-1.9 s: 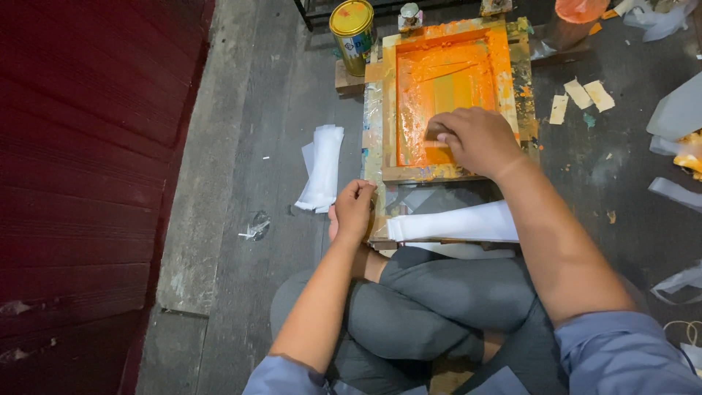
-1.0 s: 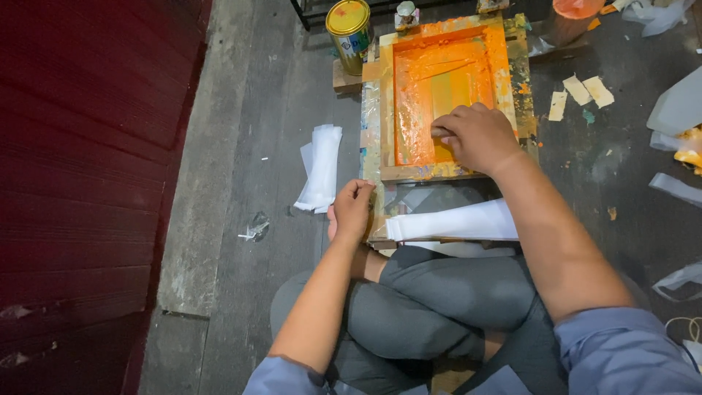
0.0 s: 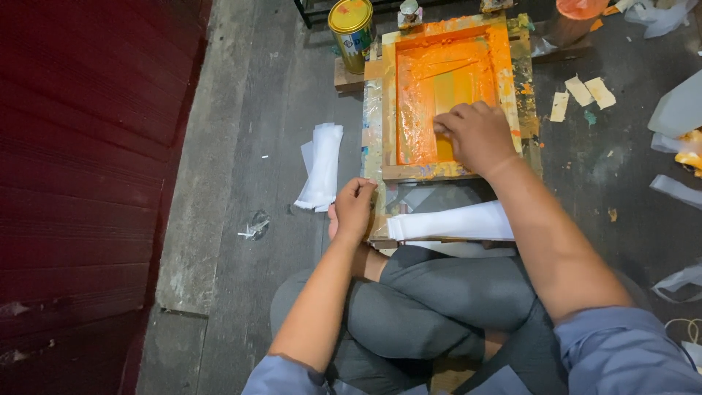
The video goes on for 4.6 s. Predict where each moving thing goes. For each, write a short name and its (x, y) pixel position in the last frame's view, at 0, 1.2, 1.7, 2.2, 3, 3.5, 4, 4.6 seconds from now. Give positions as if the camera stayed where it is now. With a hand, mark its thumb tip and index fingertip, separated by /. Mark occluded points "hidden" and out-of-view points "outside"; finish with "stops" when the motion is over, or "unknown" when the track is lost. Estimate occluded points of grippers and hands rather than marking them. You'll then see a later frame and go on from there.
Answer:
wooden squeegee: (456, 126) (449, 135) (456, 129) (455, 139) (458, 109) (455, 132) (452, 154) (445, 134)
right hand: (450, 131)/(438, 122) (445, 135)/(433, 128) (448, 137)/(439, 127) (448, 147)/(437, 136) (454, 119)/(444, 107) (449, 139)/(438, 131) (443, 157)/(435, 152) (437, 141)/(427, 132)

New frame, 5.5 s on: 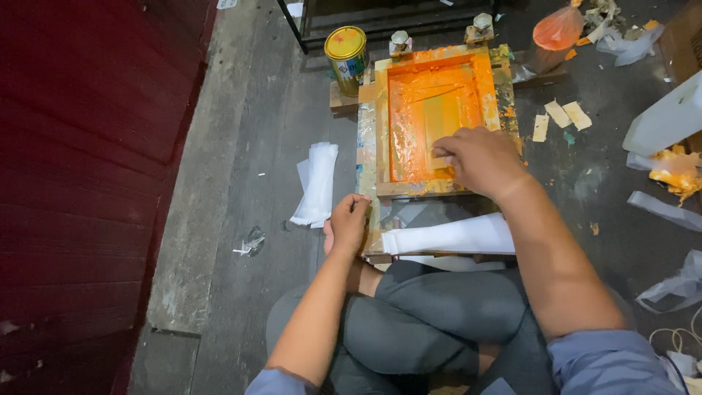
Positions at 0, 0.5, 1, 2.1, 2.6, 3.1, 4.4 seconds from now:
wooden squeegee: (452, 157) (477, 174) (484, 172) (486, 140) (486, 123) (484, 114) (533, 116)
wooden screen-printing frame with orange ink: (435, 122) (435, 122) (435, 122) (435, 108) (435, 101) (434, 97) (447, 95)
left hand: (365, 198)/(370, 204) (366, 198)/(370, 201) (366, 197)/(370, 201) (368, 199)/(372, 203) (372, 202)/(375, 209) (373, 205)/(376, 212) (418, 210)/(428, 199)
right hand: (451, 158)/(441, 151) (471, 187)/(458, 172) (465, 202)/(459, 166) (464, 168)/(465, 142) (460, 153)/(465, 126) (455, 145)/(466, 112) (461, 150)/(468, 119)

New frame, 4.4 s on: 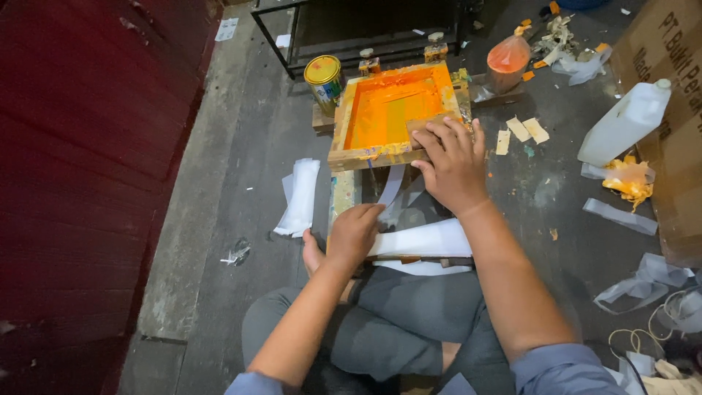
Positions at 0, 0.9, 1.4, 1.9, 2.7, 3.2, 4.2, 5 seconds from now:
wooden squeegee: (430, 131) (432, 173) (445, 176) stops
wooden screen-printing frame with orange ink: (395, 114) (398, 137) (404, 134) stops
translucent white fabric strip: (392, 187) (374, 207) (358, 189) (367, 183) (369, 188) (370, 188) (367, 185) (355, 186)
left hand: (376, 218)/(384, 207) (334, 225)/(332, 220) (336, 224)/(331, 219) (348, 227)/(342, 223) (349, 228)/(345, 224) (347, 226)/(343, 221) (340, 222)/(337, 217) (330, 218)/(331, 213)
right hand: (410, 163)/(413, 135) (419, 202)/(409, 166) (377, 218)/(381, 183) (355, 216)/(358, 211) (384, 175)/(392, 182) (400, 167)/(400, 164) (410, 158)/(410, 154) (409, 161)/(410, 156)

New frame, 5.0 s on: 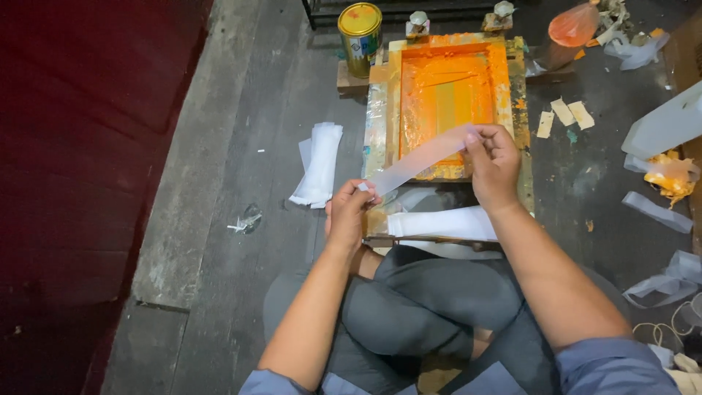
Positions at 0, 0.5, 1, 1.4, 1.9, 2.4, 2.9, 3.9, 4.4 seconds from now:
translucent white fabric strip: (418, 159) (394, 161) (348, 157) (306, 152) (291, 156) (294, 157) (289, 157) (332, 169) (332, 169)
left hand: (372, 192)/(372, 186) (353, 189)/(355, 182) (324, 186)/(324, 176) (299, 189)/(300, 172) (315, 195)/(315, 186) (319, 180)/(313, 183) (313, 176)/(300, 179) (411, 225)/(396, 188) (420, 232)/(421, 211)
right hand: (471, 136)/(471, 131) (450, 142)/(454, 128) (403, 126)/(404, 119) (353, 123)/(353, 111) (310, 136)/(310, 132) (315, 149)/(315, 136) (307, 164)/(304, 139) (451, 206)/(452, 186) (449, 226)/(436, 204)

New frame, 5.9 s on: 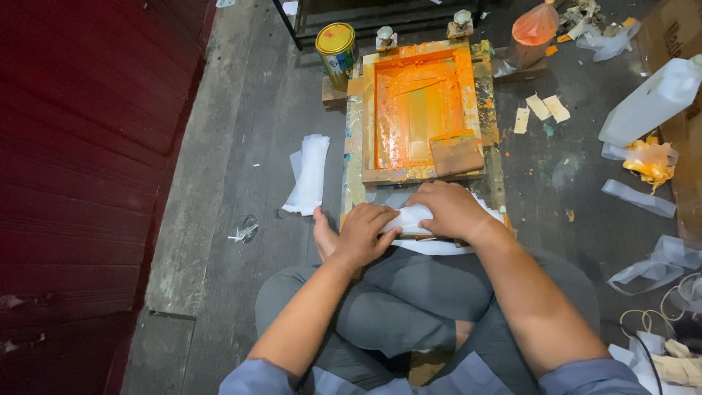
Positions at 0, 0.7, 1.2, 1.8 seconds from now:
translucent white fabric strip: (411, 217) (409, 213) (400, 194) (404, 176)
left hand: (398, 228)/(398, 212) (393, 218)/(393, 214) (367, 205)/(378, 197) (358, 196)/(351, 187)
right hand: (422, 225)/(410, 207) (420, 220)/(412, 202) (432, 189)/(423, 188) (443, 165)/(445, 159)

